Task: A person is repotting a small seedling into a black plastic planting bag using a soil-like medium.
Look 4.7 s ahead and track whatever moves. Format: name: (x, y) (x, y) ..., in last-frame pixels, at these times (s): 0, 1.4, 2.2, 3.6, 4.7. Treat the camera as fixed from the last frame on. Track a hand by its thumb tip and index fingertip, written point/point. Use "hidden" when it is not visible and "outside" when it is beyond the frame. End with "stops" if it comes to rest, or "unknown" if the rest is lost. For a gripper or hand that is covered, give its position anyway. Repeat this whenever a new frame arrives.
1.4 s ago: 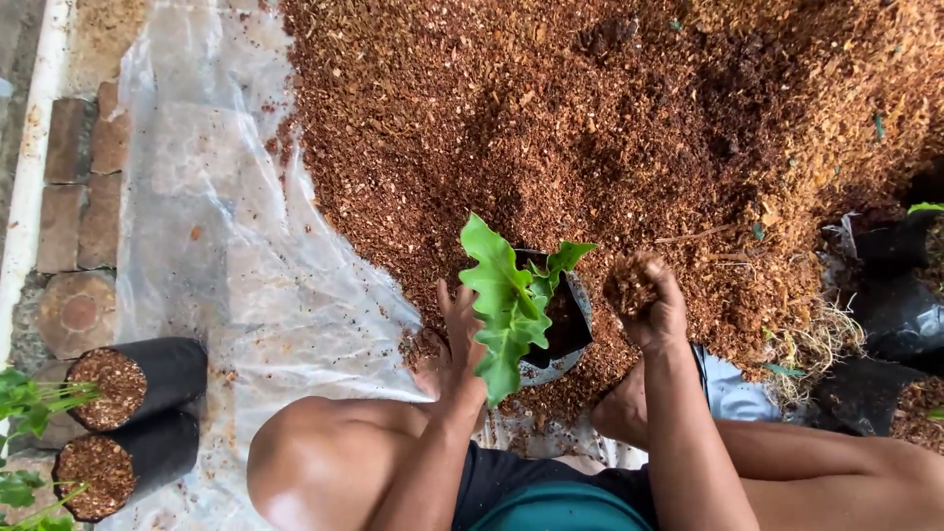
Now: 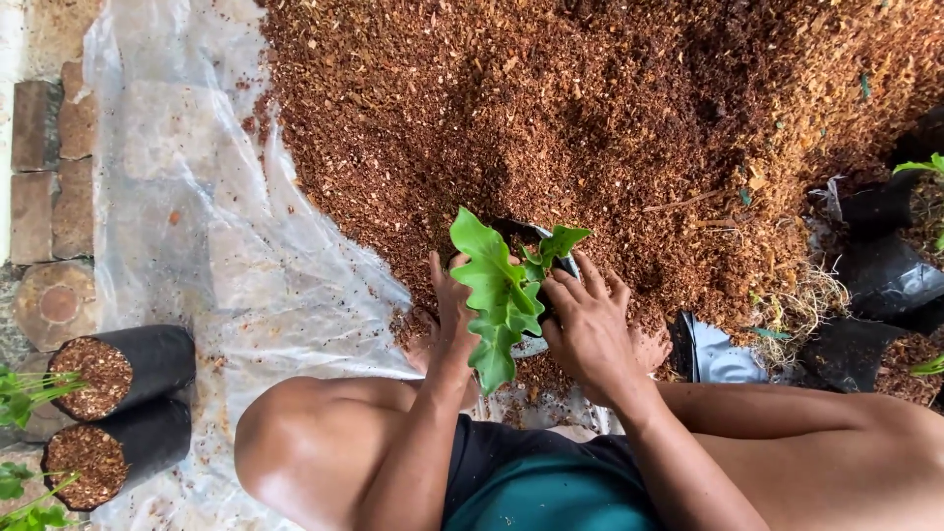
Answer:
black plastic planting bag: (519, 280) (520, 288) (524, 283) (503, 295) (520, 287)
green seedling with lobed leaves: (504, 288) (518, 315) (510, 335) (539, 378) (518, 318)
left hand: (526, 304)/(507, 269) (519, 295)/(514, 279) (504, 304)/(527, 282) (511, 326)/(544, 305) (480, 325)/(488, 283)
right hand: (554, 316)/(543, 282) (556, 351)/(546, 332) (573, 288)/(593, 286) (513, 283)/(481, 271) (569, 265)/(560, 255)

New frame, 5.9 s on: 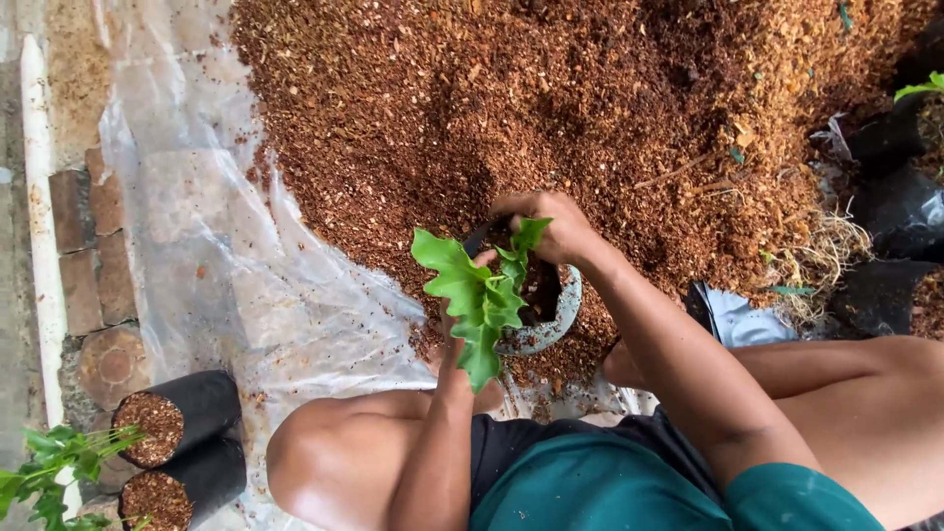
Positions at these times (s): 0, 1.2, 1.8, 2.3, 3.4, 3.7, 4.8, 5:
black plastic planting bag: (516, 277) (519, 270) (519, 267) (489, 250) (488, 247) (493, 261) (500, 267) (493, 260)
green seedling with lobed leaves: (478, 291) (460, 270) (475, 259) (439, 262) (474, 260) (453, 223) (491, 225) (481, 240)
left hand: (442, 267)/(480, 255) (473, 264)/(492, 256) (431, 252)/(415, 226) (432, 279)/(429, 278) (473, 247)/(469, 217) (469, 249)/(469, 242) (485, 253)/(460, 210) (486, 255)/(447, 206)
right hand: (515, 231)/(492, 220) (556, 267)/(543, 244) (576, 263)/(562, 257) (552, 171)/(520, 178) (561, 311)/(576, 287) (577, 269)/(588, 250) (535, 300)/(519, 269) (536, 310)/(515, 276)

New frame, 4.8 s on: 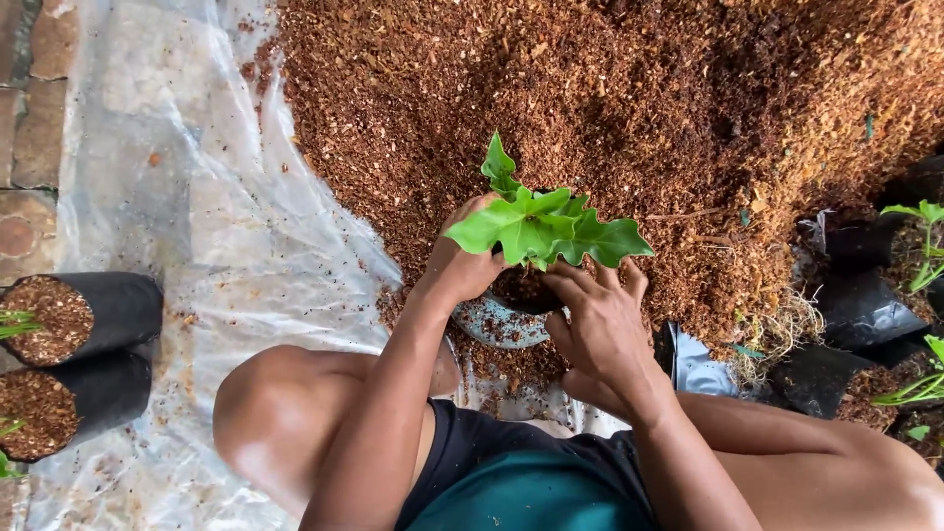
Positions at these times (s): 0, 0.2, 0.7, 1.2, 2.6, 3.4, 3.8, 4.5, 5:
black plastic planting bag: (531, 268) (530, 260) (532, 260) (528, 259) (522, 258) (534, 253) (546, 267) (549, 257) (555, 250)
green seedling with lobed leaves: (534, 224) (523, 235) (522, 239) (532, 213) (541, 176) (571, 198) (542, 199) (554, 184) (562, 185)
left hand: (520, 250)/(507, 199) (522, 252)/(500, 191) (503, 317)/(501, 313) (522, 256)/(500, 239) (491, 199)/(483, 205) (487, 221)/(494, 204) (532, 226)/(532, 204) (537, 233)/(522, 208) (537, 224)/(520, 202)
right hand: (560, 311)/(549, 276) (559, 321)/(546, 282) (545, 321)/(534, 308) (533, 262)/(548, 263) (523, 243)/(550, 232) (549, 251)/(568, 233) (587, 261)/(592, 234) (573, 303)/(572, 294) (555, 300)/(552, 303)

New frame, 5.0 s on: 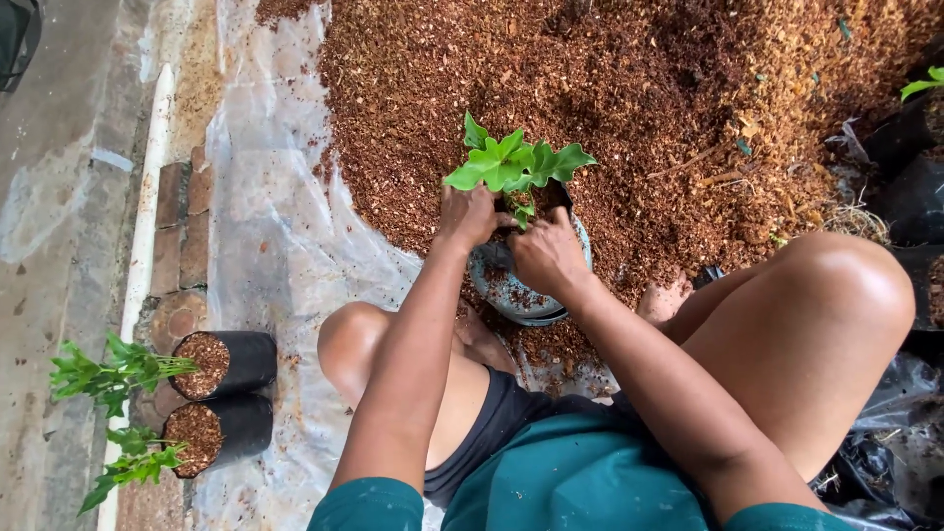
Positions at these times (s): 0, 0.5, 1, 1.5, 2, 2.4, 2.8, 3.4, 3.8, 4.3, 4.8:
black plastic planting bag: (524, 218) (525, 221) (518, 234) (518, 229) (524, 232) (518, 228) (507, 235) (505, 249) (509, 246) (509, 246) (502, 250)
green seedling with lobed leaves: (510, 165) (540, 161) (547, 172) (547, 184) (540, 212) (522, 197) (508, 219) (505, 223) (520, 247) (561, 267) (497, 210)
left hand: (509, 208)/(494, 196) (508, 206)/(506, 192) (504, 203)/(504, 199) (496, 205)/(499, 192) (502, 204)/(501, 200) (489, 229)/(454, 181) (455, 220)/(458, 207) (479, 208)/(484, 197) (494, 221)/(494, 203) (488, 225)/(488, 205) (474, 239)/(450, 214)
right hand: (525, 249)/(528, 257) (519, 251)/(530, 261) (541, 258)/(547, 243) (559, 221)/(553, 221) (527, 198)/(519, 178) (546, 203)/(552, 160) (549, 222)/(546, 199) (508, 250)/(508, 194) (484, 233)/(504, 175) (513, 230)/(517, 186) (523, 235)/(513, 205)

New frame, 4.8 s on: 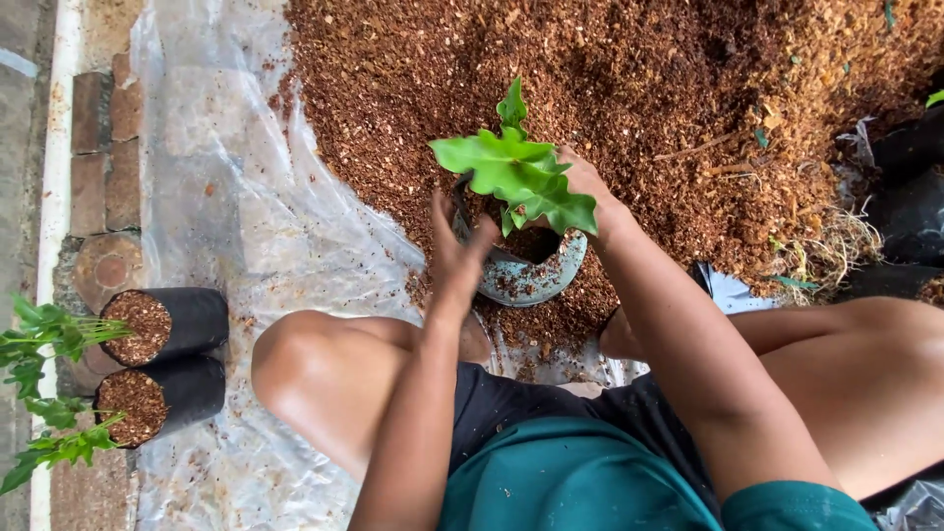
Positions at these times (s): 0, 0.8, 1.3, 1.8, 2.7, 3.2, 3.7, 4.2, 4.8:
black plastic planting bag: (516, 218) (515, 214) (510, 204) (510, 198) (510, 208) (511, 208) (514, 207) (522, 224) (518, 214)
green seedling with lobed leaves: (515, 170) (502, 184) (526, 206) (530, 217) (454, 264) (460, 267) (489, 269) (518, 290) (509, 282)
left hand: (499, 220)/(463, 175) (541, 260)/(463, 222) (534, 230)/(466, 177) (510, 234)/(459, 169) (520, 235)/(507, 199) (509, 238)/(509, 202) (526, 231)/(515, 200) (538, 258)/(495, 203) (527, 226)/(496, 179)
right hand: (535, 196)/(527, 159) (533, 229)/(521, 172) (529, 228)/(524, 187) (536, 217)/(539, 186) (573, 144)/(553, 134) (570, 199)/(584, 180) (630, 156)/(635, 148) (566, 159)/(557, 128) (526, 158)/(529, 137)

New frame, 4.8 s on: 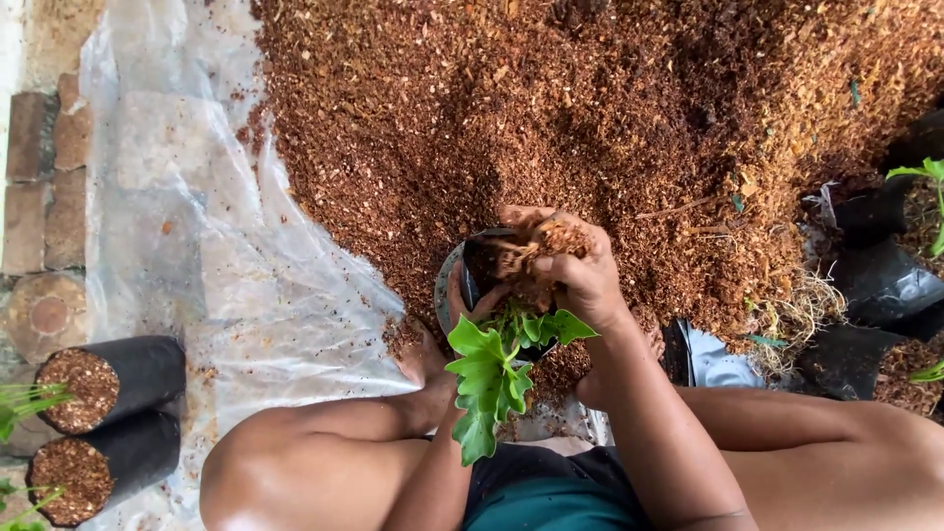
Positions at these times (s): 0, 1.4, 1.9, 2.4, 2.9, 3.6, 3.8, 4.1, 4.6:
black plastic planting bag: (509, 288) (490, 297) (495, 292) (508, 285) (512, 289) (481, 291) (488, 300) (495, 295) (493, 293)
green seedling with lobed leaves: (499, 363) (441, 358) (442, 277) (457, 264) (460, 293) (433, 287) (467, 308) (468, 293) (459, 261)
left hand: (517, 299)/(486, 248) (487, 304)/(466, 265) (493, 295)/(443, 236) (462, 291)/(448, 250) (456, 320)/(462, 304) (433, 315)/(419, 303) (413, 307)/(397, 293) (471, 313)/(449, 279) (490, 306)/(466, 286)
right hand: (532, 268)/(535, 246) (584, 248)/(593, 238) (538, 269)/(534, 259) (526, 330)/(538, 280) (547, 263)/(552, 248) (545, 233)/(552, 208) (549, 258)/(563, 245) (557, 272)/(567, 274) (609, 255)/(603, 251)

